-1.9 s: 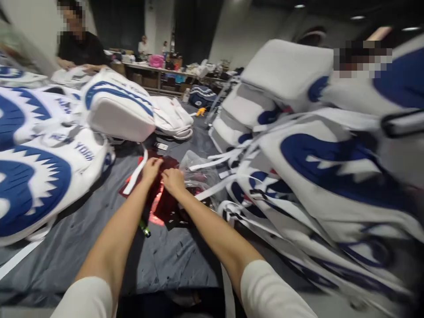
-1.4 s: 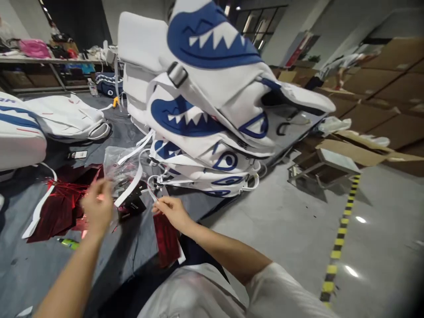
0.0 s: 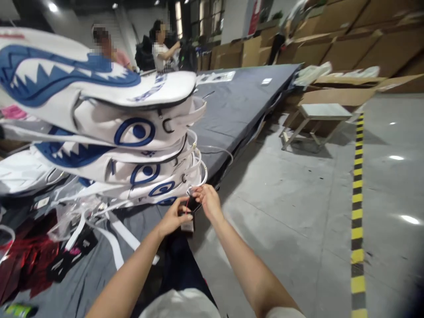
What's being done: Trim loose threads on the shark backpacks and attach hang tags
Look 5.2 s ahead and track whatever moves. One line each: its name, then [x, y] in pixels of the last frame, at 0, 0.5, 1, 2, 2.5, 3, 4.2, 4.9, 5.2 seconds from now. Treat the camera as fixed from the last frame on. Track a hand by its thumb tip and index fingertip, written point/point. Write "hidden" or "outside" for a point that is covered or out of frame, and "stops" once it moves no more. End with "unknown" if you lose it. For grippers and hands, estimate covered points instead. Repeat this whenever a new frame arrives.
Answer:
red foil hang tag set with barcode card: [189, 216] [182, 233] [182, 211] hidden hidden hidden hidden [175, 217] [168, 220]
left hand: [191, 216]/[188, 201] [183, 205]/[184, 205] [184, 204]/[185, 206] [180, 209]/[182, 208] [181, 208]/[184, 211] [181, 208]/[183, 207] [175, 214]/[176, 208] [171, 209]/[172, 206] [167, 211]/[170, 206]
right hand: [202, 184]/[200, 188] [195, 190]/[192, 192] [185, 200]/[185, 203] [185, 206]/[187, 211] [187, 204]/[184, 207] [182, 204]/[184, 202] [175, 206]/[181, 200] [166, 208]/[174, 201] [162, 205]/[170, 202]

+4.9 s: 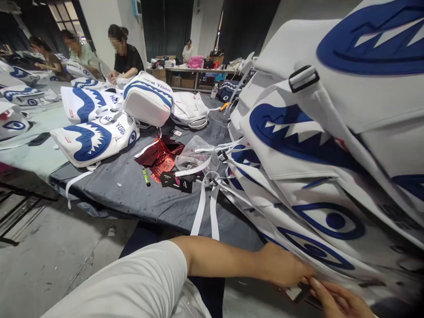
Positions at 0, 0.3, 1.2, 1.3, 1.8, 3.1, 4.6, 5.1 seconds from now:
red foil hang tag set with barcode card: [298, 292] [290, 287] [302, 294] [303, 288] [311, 291] hidden [259, 270] [259, 270]
red foil hang tag set with barcode card: hidden hidden hidden hidden hidden [164, 163] [234, 277] [265, 276]
left hand: [302, 279]/[303, 276] [303, 278]/[307, 276] [310, 279]/[306, 276] [308, 280]/[304, 278] [280, 241]/[268, 224] [167, 154]/[166, 153] [265, 242]/[270, 247] [297, 259]/[299, 263]
right hand: [306, 274]/[318, 280] [315, 274]/[318, 276] [318, 277]/[326, 286] [316, 275]/[325, 285] [351, 301]/[354, 289] [256, 243]/[261, 241] [323, 264]/[324, 261] [350, 284]/[338, 278]

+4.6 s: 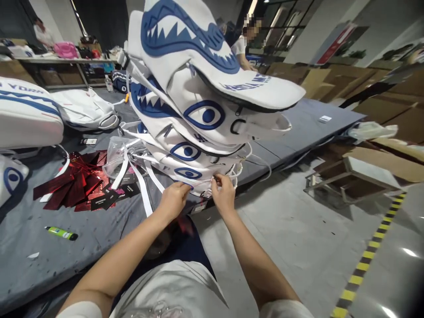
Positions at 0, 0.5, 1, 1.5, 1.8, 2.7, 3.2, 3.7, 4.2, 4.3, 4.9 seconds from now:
red foil hang tag set with barcode card: [182, 226] [201, 208] [239, 212] [226, 200] [213, 197] [205, 201] [205, 200] [204, 201] [209, 199] [210, 197] [225, 200]
left hand: [186, 189]/[190, 190] [204, 185]/[206, 186] [214, 194]/[209, 183] [212, 185]/[215, 184] [212, 186]/[211, 187] [208, 192]/[206, 193] [211, 192]/[207, 191] [208, 189]/[206, 191] [205, 190]/[205, 191] [205, 189]/[206, 192] [210, 190]/[207, 191]
right hand: [211, 179]/[212, 177] [220, 180]/[218, 181] [241, 170]/[232, 175] [225, 179]/[219, 178] [218, 183]/[215, 186] [212, 188]/[210, 193] [214, 187]/[213, 192] [214, 187]/[213, 193] [212, 187]/[210, 193] [213, 187]/[211, 192] [217, 187]/[217, 186]

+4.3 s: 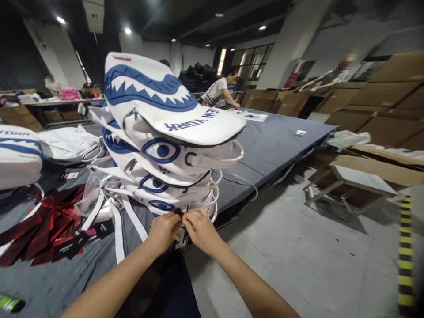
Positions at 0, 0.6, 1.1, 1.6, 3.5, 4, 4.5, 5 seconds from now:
red foil hang tag set with barcode card: hidden hidden hidden hidden [45, 227] [58, 218] hidden hidden
left hand: [179, 222]/[181, 225] [183, 223]/[182, 224] [181, 223]/[183, 224] [184, 225]/[185, 221] [44, 216]/[50, 213] [49, 212]/[54, 211] outside/[5, 209] [109, 217]/[115, 216]
right hand: [185, 219]/[184, 226] [189, 220]/[187, 219] stops

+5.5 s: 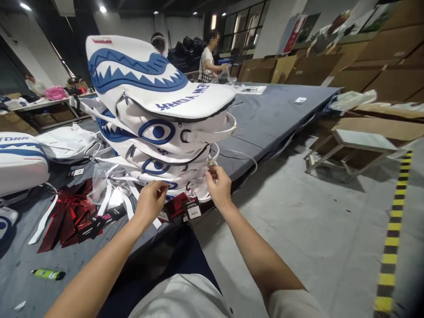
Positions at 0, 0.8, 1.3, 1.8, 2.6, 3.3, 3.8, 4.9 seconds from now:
red foil hang tag set with barcode card: hidden [167, 198] [173, 193] [177, 186] [173, 190] stops
left hand: [164, 188]/[168, 187] [170, 179]/[173, 178] [171, 179]/[170, 175] [172, 177]/[177, 174] [164, 180]/[168, 180] [177, 187]/[181, 186] [175, 180]/[178, 179] [172, 182]/[173, 182]
right hand: [207, 170]/[206, 165] [190, 172]/[187, 172] [196, 167]/[196, 168] [184, 172]/[176, 172] [180, 170]/[183, 173] [180, 173]/[182, 174] [180, 175]/[179, 178] [178, 179]/[177, 183]

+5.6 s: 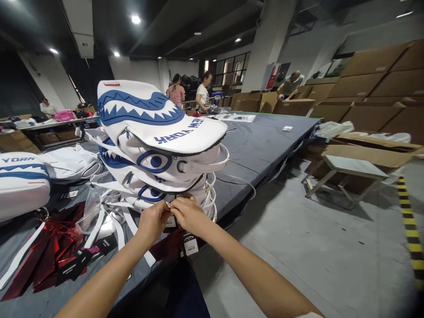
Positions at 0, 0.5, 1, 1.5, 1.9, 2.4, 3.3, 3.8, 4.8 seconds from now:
red foil hang tag set with barcode card: [170, 222] [171, 222] [173, 221] [173, 222] [175, 219] [176, 221] [179, 226] [170, 246] hidden
red foil hang tag set with barcode card: hidden hidden hidden hidden hidden hidden hidden [44, 247] [55, 236]
left hand: [167, 211]/[168, 214] [170, 211]/[173, 212] [172, 211]/[175, 212] [172, 212]/[175, 212] [172, 211]/[174, 212] [172, 213]/[177, 211] [171, 217]/[177, 213] [38, 237]/[43, 230] unknown

